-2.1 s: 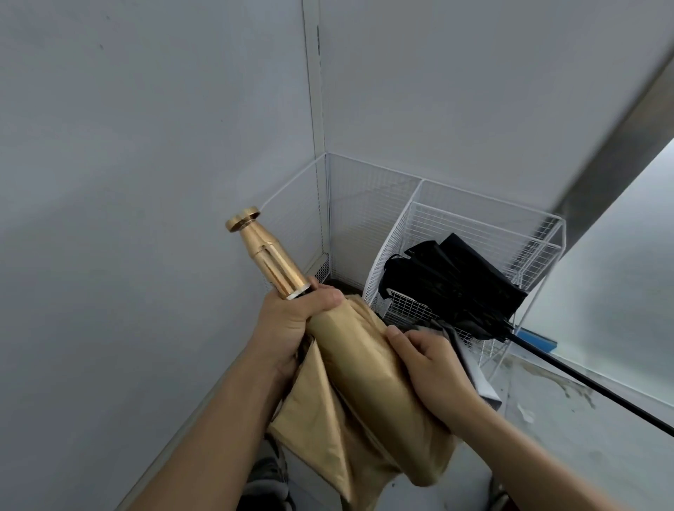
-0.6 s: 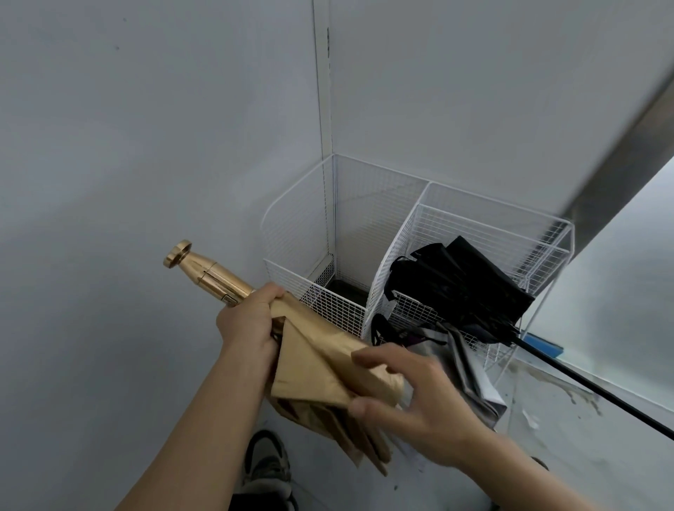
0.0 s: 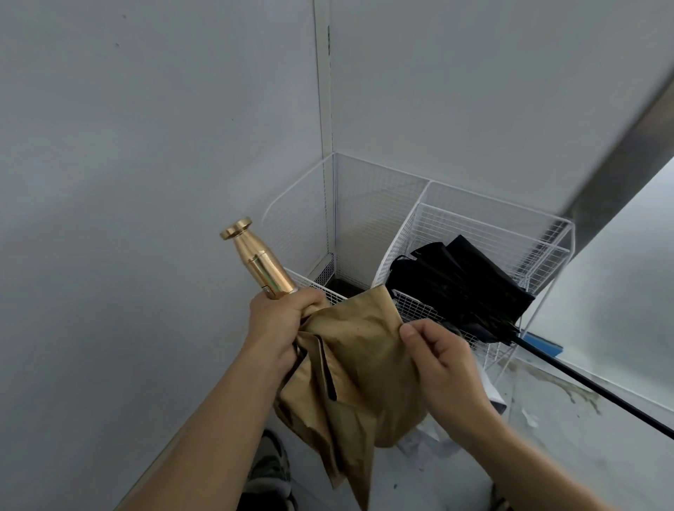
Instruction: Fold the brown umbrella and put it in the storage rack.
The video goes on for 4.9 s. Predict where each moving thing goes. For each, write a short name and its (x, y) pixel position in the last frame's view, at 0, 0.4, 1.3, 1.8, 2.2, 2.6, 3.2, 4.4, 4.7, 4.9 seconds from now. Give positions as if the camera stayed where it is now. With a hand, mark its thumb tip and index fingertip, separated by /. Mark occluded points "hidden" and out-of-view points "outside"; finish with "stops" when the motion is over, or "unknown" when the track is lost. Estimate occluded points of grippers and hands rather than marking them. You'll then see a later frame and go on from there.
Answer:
brown folding umbrella with gold handle: (332, 348) (345, 353) (327, 342) (326, 342) (361, 354) (352, 345) (348, 343) (368, 353) (350, 350) (314, 332)
left hand: (327, 298)/(311, 297) (355, 300)/(334, 302) (315, 285)/(295, 283) (323, 293)/(303, 292) (384, 324)/(351, 299) (358, 306)/(334, 302) (336, 270)/(338, 277) (385, 320)/(359, 302) (344, 305)/(325, 295) (296, 290)/(280, 290)
right hand: (403, 328)/(394, 349) (408, 317)/(406, 348) (392, 331)/(401, 362) (369, 352)/(373, 359) (405, 320)/(405, 332) (406, 318)/(413, 313) (384, 434)/(375, 390) (401, 317)/(408, 354) (394, 341)/(409, 364) (404, 324)/(407, 326)

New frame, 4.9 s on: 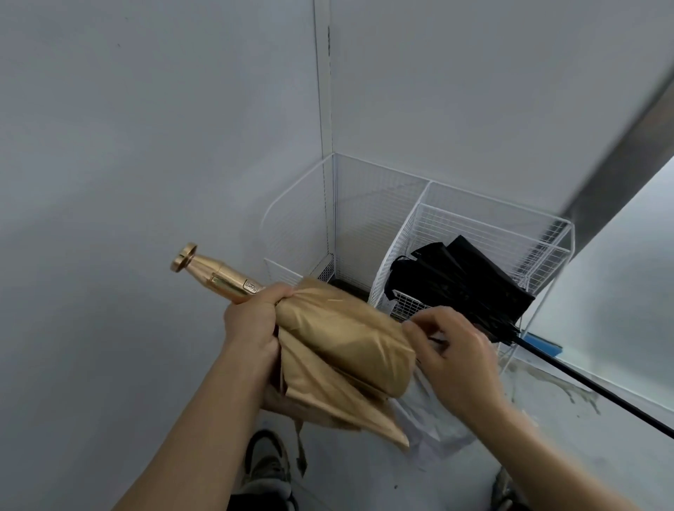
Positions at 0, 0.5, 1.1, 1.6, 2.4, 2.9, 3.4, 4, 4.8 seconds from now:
brown folding umbrella with gold handle: (314, 332) (308, 336) (358, 350) (331, 336) (337, 343) (339, 348) (342, 336) (341, 337) (354, 333)
left hand: (296, 290)/(280, 290) (298, 291)/(280, 291) (369, 314)/(343, 297) (321, 294)/(303, 292) (340, 309)/(318, 300) (341, 314)/(324, 307) (345, 309)/(328, 286) (324, 293)/(326, 288) (344, 311)/(339, 297)
right hand: (404, 324)/(407, 326) (378, 348)/(373, 353) (387, 328)/(396, 361) (409, 325)/(420, 348) (389, 331)/(388, 351) (380, 350)/(358, 329) (356, 389)/(357, 363) (359, 390)/(367, 373) (381, 396)/(384, 351)

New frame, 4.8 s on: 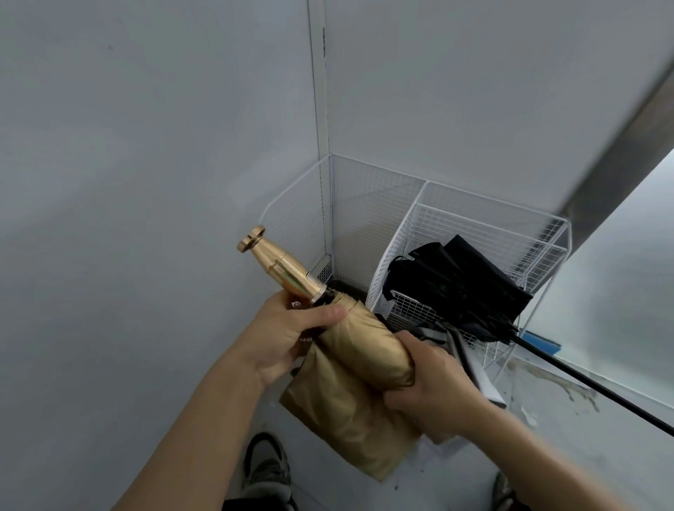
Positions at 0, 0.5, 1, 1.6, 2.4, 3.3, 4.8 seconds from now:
brown folding umbrella with gold handle: (353, 335) (346, 350) (306, 349) (332, 350) (324, 349) (342, 356) (315, 341)
left hand: (343, 313)/(338, 299) (350, 291)/(356, 299) (285, 303)/(273, 303) (312, 308)/(301, 305) (308, 300)/(306, 300) (348, 309)/(332, 305) (299, 304)/(290, 308)
right hand: (381, 398)/(383, 353) (390, 436)/(364, 412) (344, 432)/(339, 347) (403, 318)/(399, 328) (414, 321)/(417, 301) (383, 346)/(384, 342) (353, 378)/(366, 345)

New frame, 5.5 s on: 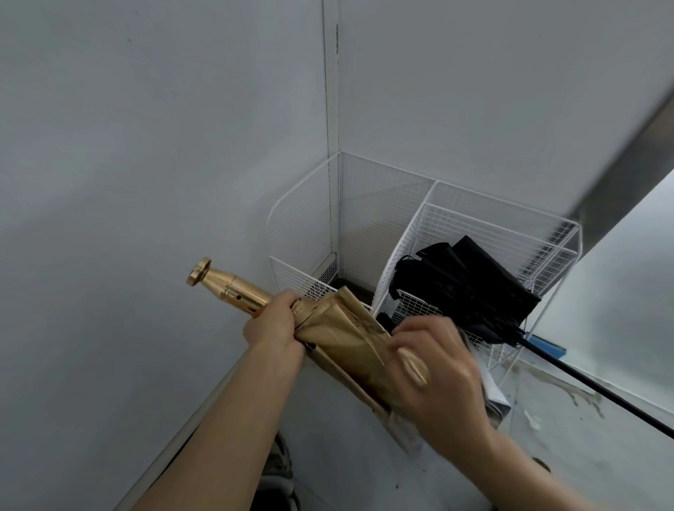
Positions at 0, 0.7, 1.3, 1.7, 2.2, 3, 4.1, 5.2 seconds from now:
brown folding umbrella with gold handle: (324, 332) (357, 328) (338, 314) (333, 320) (344, 321) (348, 335) (355, 350) (366, 350)
left hand: (306, 300)/(295, 301) (369, 282)/(351, 288) (337, 282)/(315, 275) (328, 285)/(308, 281) (356, 296)/(340, 280) (353, 285)/(350, 277) (353, 284)/(349, 289) (368, 284)/(363, 293)
right hand: (386, 346)/(387, 346) (373, 383)/(391, 355) (376, 390)/(395, 364) (372, 353)/(381, 358) (394, 321)/(390, 364) (382, 350)/(382, 366) (382, 362)/(368, 379) (398, 327)/(414, 374)

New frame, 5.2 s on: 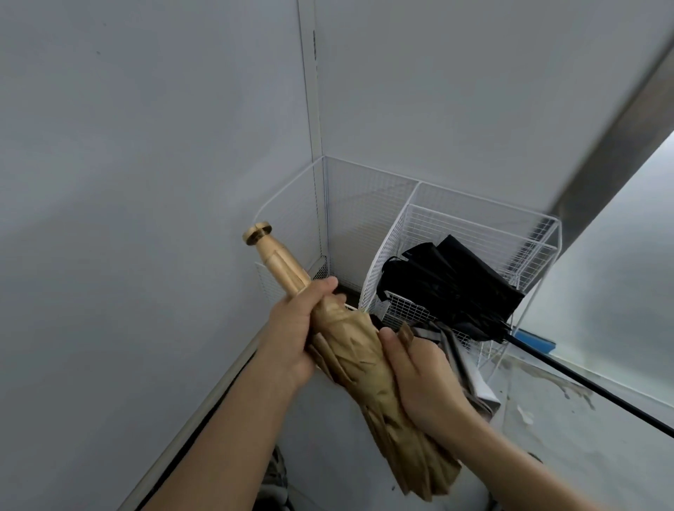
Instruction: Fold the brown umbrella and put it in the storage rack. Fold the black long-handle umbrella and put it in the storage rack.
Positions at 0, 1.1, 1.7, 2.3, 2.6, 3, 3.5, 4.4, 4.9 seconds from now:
brown folding umbrella with gold handle: (350, 353) (335, 344) (330, 354) (332, 358) (340, 368) (404, 311) (535, 115) (443, 175) (442, 176)
left hand: (349, 286)/(346, 296) (341, 297)/(330, 296) (336, 304)/(323, 303) (340, 300)/(326, 300) (372, 274)/(363, 280) (349, 255)/(364, 266) (394, 272)/(386, 257) (372, 263)/(382, 255) (373, 267)/(378, 256)
right hand: (379, 328)/(398, 375) (379, 368)/(376, 360) (364, 376)/(359, 373) (362, 387)/(338, 385) (333, 439)/(309, 409) (386, 362)/(394, 329) (476, 144)/(505, 134) (418, 199)/(437, 199) (442, 192)/(465, 191)

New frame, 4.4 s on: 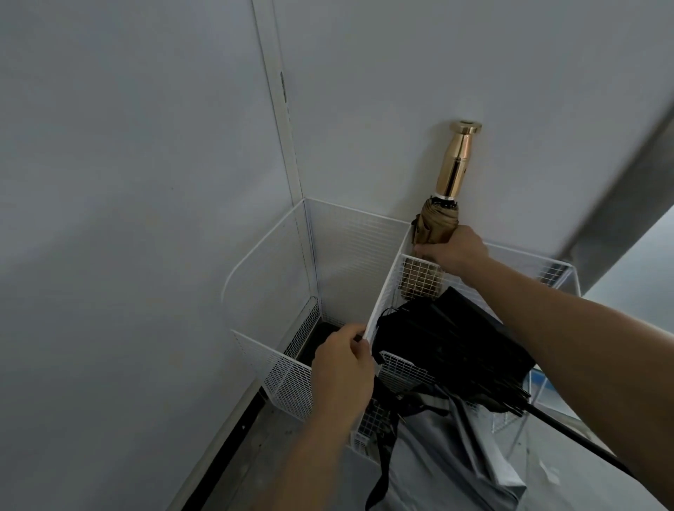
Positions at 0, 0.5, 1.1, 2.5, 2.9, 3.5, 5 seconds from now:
black long-handle umbrella: (463, 348) (463, 348) (464, 346) (468, 372) (458, 353) (448, 332) (455, 422)
left hand: (363, 335)/(374, 324) (364, 339)/(369, 324) (387, 369)/(375, 336) (421, 373)/(427, 336) (433, 317)/(436, 314) (392, 359)/(392, 351) (385, 419)/(393, 414)
right hand: (412, 248)/(433, 246) (438, 241)/(464, 236) (526, 414)/(560, 438) (572, 393)/(607, 437) (541, 387)/(544, 414) (615, 415)/(621, 459) (459, 360)/(470, 373)

